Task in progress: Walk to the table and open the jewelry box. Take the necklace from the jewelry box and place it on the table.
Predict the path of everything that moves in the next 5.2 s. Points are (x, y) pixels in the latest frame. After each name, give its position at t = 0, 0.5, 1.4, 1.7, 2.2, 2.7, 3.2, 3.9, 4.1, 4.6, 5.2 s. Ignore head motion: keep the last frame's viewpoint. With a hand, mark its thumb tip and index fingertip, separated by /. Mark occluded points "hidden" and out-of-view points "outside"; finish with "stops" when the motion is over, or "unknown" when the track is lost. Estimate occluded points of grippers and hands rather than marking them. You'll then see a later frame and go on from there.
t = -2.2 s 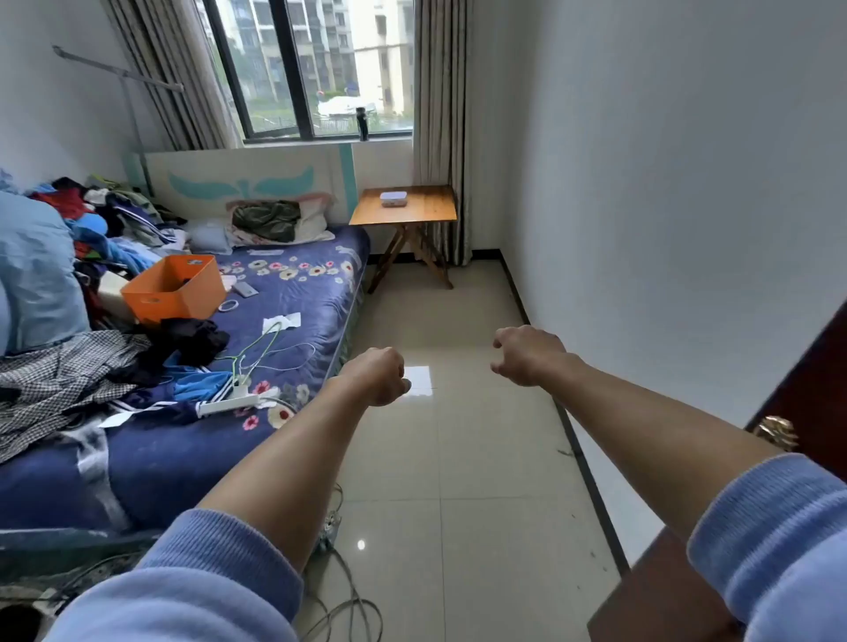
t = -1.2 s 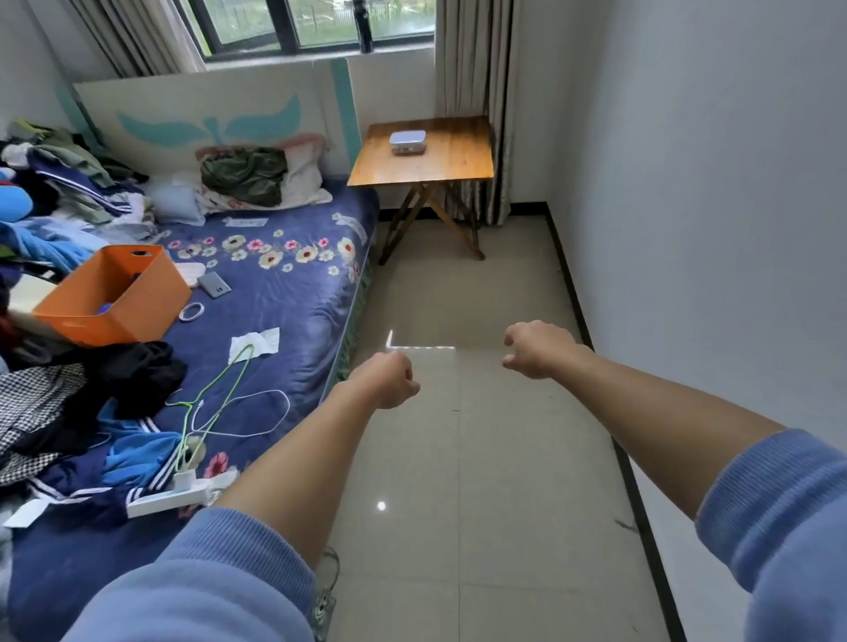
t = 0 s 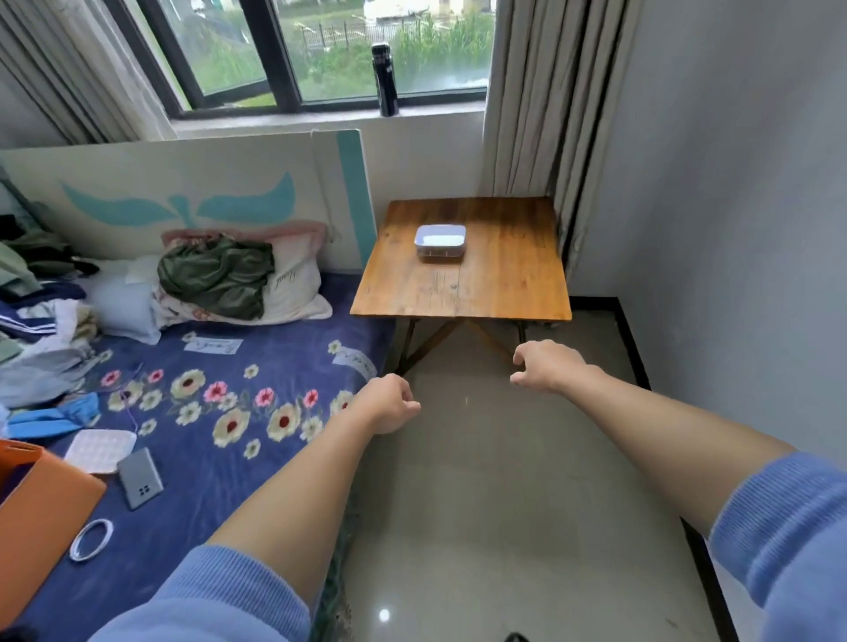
gold necklace with red pendant: hidden hidden hidden hidden hidden (436, 243) (436, 243) (435, 248) (435, 241) (463, 245) (458, 225)
left hand: (417, 402)/(411, 409) (399, 291)/(394, 298) (412, 239)/(411, 245) (413, 238)/(408, 241) (417, 233)/(419, 234) (416, 233)/(417, 240) (415, 244)/(418, 251) (415, 244)/(418, 251) (416, 243)/(417, 250) (452, 246)/(458, 244) (441, 220)/(439, 226)
right hand: (513, 375)/(516, 365) (465, 273)/(472, 268) (459, 233)/(463, 235) (459, 237)/(466, 238) (464, 234)/(463, 232) (463, 202)/(468, 206) (463, 222)/(471, 221) (440, 246)/(442, 249) (440, 242)/(441, 242) (468, 247)/(467, 249) (478, 231)/(473, 231)

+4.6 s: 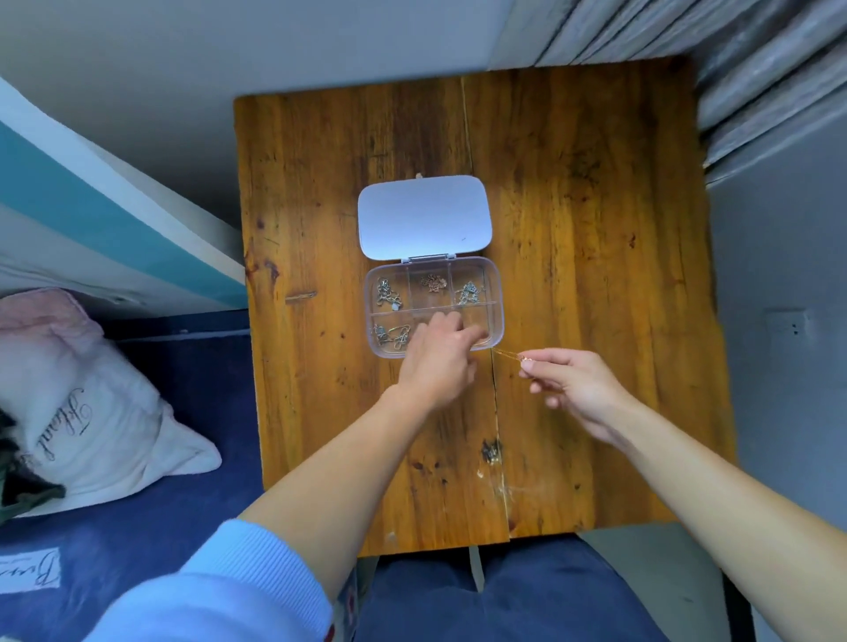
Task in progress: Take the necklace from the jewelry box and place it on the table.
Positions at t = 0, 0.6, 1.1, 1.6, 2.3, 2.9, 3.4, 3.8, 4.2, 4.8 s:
gold necklace with red pendant: (503, 353) (510, 338) (358, 412) (261, 465) (282, 481) stops
silver necklace with blue gem pendant: (392, 336) (392, 336) (392, 336) (392, 336) (392, 336) (385, 329) (397, 336) (430, 357) (461, 367) (427, 364)
left hand: (473, 353)/(483, 329) (447, 332)/(443, 353) (290, 396)/(299, 396) (265, 356)/(274, 358) (299, 333)/(300, 333) (368, 265)/(358, 282) (368, 268)/(360, 286) (380, 316)/(389, 314) (436, 346)/(443, 349) (369, 383)/(361, 390)
right hand: (521, 368)/(515, 362) (555, 335)/(540, 336) (466, 389)/(455, 385) (313, 517)/(318, 524) (368, 428)/(371, 437) (374, 326)/(380, 319) (405, 340)/(409, 337) (456, 367)/(457, 365) (478, 380)/(478, 378) (485, 350)/(483, 346)

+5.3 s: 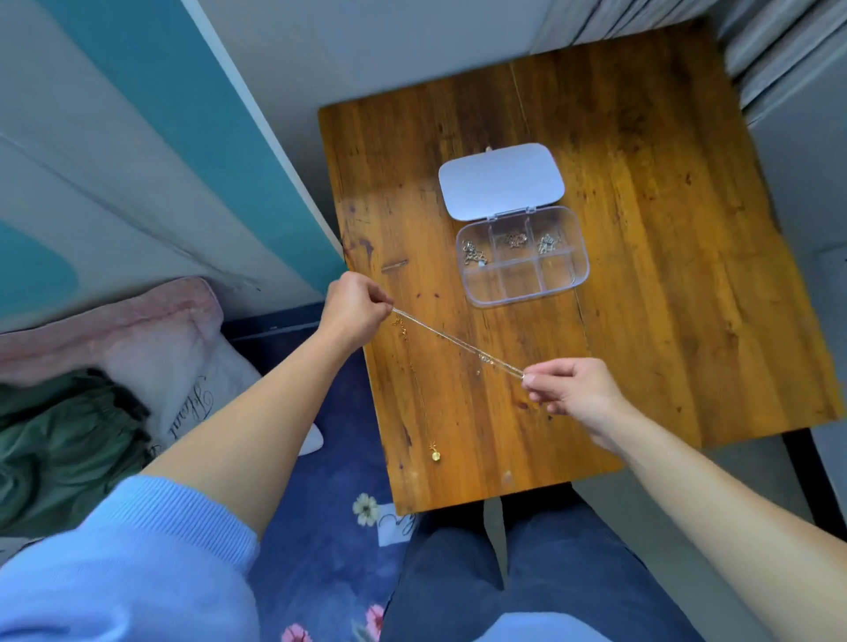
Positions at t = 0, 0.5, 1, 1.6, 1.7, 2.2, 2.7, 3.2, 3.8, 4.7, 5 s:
silver necklace with blue gem pendant: (459, 343) (458, 386) stops
silver necklace with round white pendant: (474, 255) (474, 255) (474, 255) (474, 255) (470, 253) (471, 252) (498, 257) (552, 291) (543, 283) (502, 381) (502, 379)
left hand: (388, 303)/(391, 304) (432, 309)/(433, 310) (439, 284)/(430, 285) (465, 285)/(463, 299) (464, 284)/(463, 300) (466, 285)/(463, 300) (465, 273)/(462, 273) (521, 277)/(526, 282) (495, 272)/(495, 278) (472, 318)/(476, 323) (480, 312)/(477, 315)
right hand: (525, 384)/(525, 381) (471, 440)/(475, 446) (490, 410)/(501, 418) (489, 273)/(479, 262) (489, 273)/(480, 260) (491, 268)/(484, 260) (526, 264)/(525, 251) (584, 292)/(581, 288) (607, 289)/(606, 288) (530, 444)/(530, 449) (516, 436)/(530, 452)

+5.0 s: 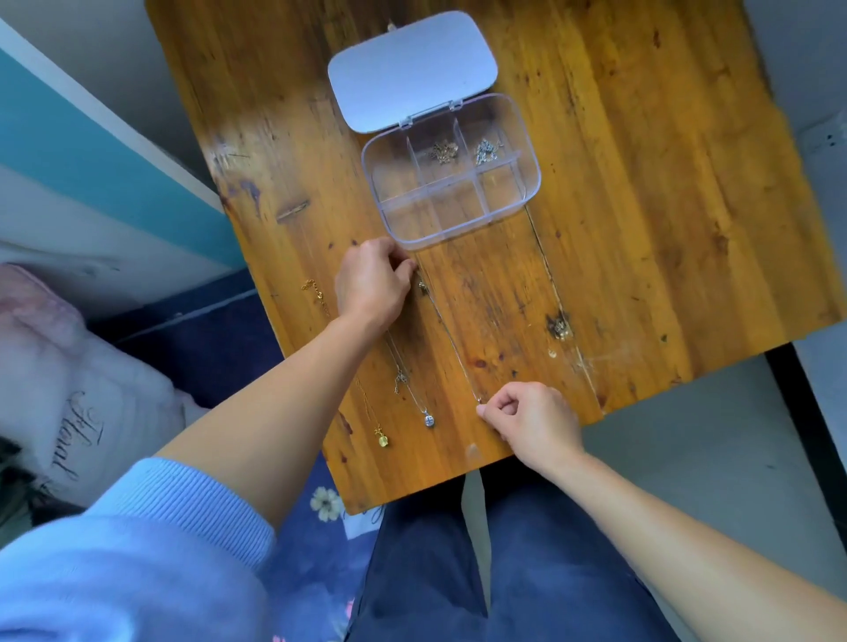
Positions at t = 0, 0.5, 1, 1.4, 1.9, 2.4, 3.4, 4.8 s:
rose gold necklace with clover pendant: (445, 152) (445, 152) (441, 152) (465, 164) (528, 211) (541, 184) (509, 328) (503, 333)
left hand: (411, 258)/(408, 262) (377, 188)/(381, 204) (376, 190)/(383, 207) (379, 193)/(386, 204) (477, 187)/(504, 170) (491, 145)/(483, 173) (458, 249)/(453, 254) (428, 227)/(410, 249)
right hand: (475, 404)/(493, 421) (499, 159)/(494, 159) (446, 137)/(454, 142) (497, 185)/(495, 171) (541, 236)/(540, 224) (597, 222)/(588, 206) (547, 399)/(547, 396) (491, 122)/(486, 121)

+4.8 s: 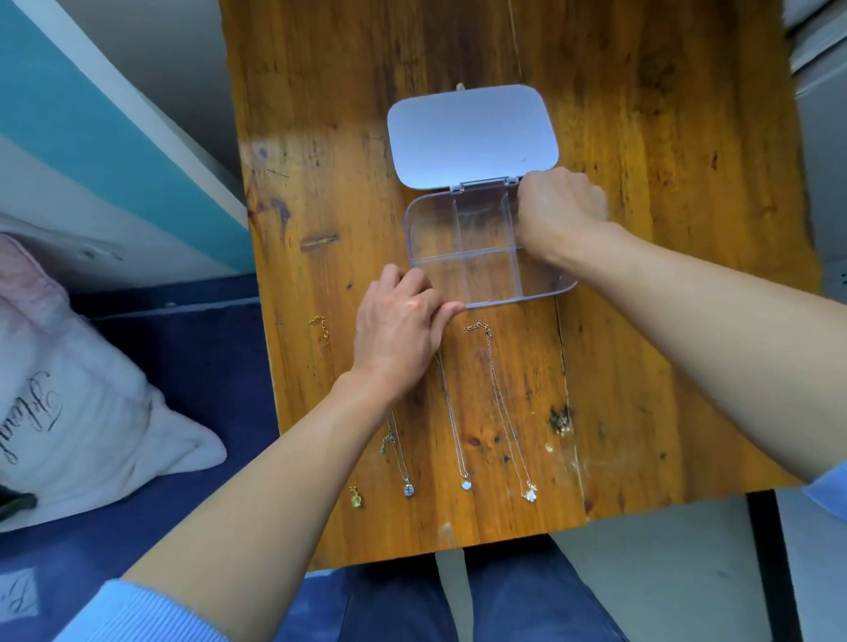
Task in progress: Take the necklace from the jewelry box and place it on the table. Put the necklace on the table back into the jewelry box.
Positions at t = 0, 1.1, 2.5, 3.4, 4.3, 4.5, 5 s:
rose gold necklace with clover pendant: (504, 408) (504, 408) (504, 408) (504, 408) (503, 362) (535, 297) (472, 201)
silver necklace with small crystal pendant: (532, 228) (547, 248) (586, 411) (553, 384) stops
left hand: (457, 297)/(432, 310) (461, 298)/(441, 302) (526, 318)/(544, 334) (401, 344)/(407, 348) (384, 327)/(379, 333) (414, 268)/(396, 252) (416, 274)/(399, 258)
right hand: (542, 204)/(535, 200) (576, 263)/(576, 252) (600, 473)/(609, 476) (558, 436)/(564, 434) (528, 344)/(532, 359) (562, 229)/(554, 238) (475, 155)/(474, 159)

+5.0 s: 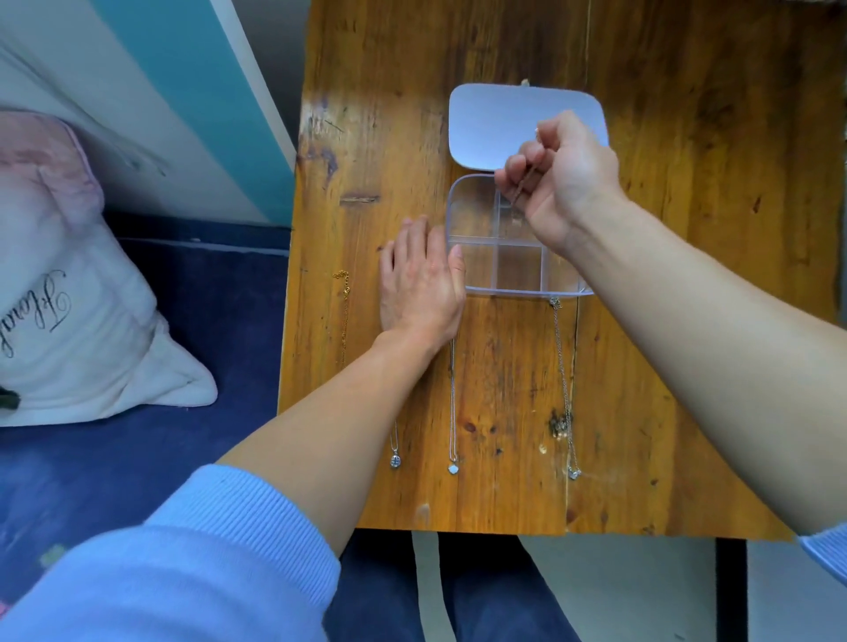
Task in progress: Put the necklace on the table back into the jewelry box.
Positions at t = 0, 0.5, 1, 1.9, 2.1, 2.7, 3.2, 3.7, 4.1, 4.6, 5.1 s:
gold necklace with red pendant: (344, 331) (344, 331) (344, 331) (344, 340) (366, 349) (475, 254) (489, 236) (477, 259) stops
silver necklace with round white pendant: (453, 390) (453, 390) (453, 390) (453, 390) (453, 390) (453, 390) (453, 390) (458, 384) (492, 375) (637, 243) (597, 202)
rose gold necklace with clover pendant: (520, 185) (497, 171) (486, 227) stops
left hand: (449, 247)/(434, 231) (451, 248)/(436, 230) (453, 243)/(433, 228) (355, 374)/(350, 386) (385, 345)/(377, 360) (471, 181)/(468, 190) (488, 219)/(491, 226) (464, 255)/(451, 254) (475, 222)/(444, 176) (464, 229)/(442, 177) (459, 231)/(442, 177)
right hand: (536, 137)/(536, 137) (517, 115)/(517, 118) (518, 191)/(504, 200) (457, 371)/(463, 384) (458, 375)/(463, 386) (458, 380)/(463, 387) (458, 376)/(461, 383) (472, 393)/(472, 393) (504, 370)/(507, 384) (685, 181)/(688, 193) (622, 166)/(609, 166)

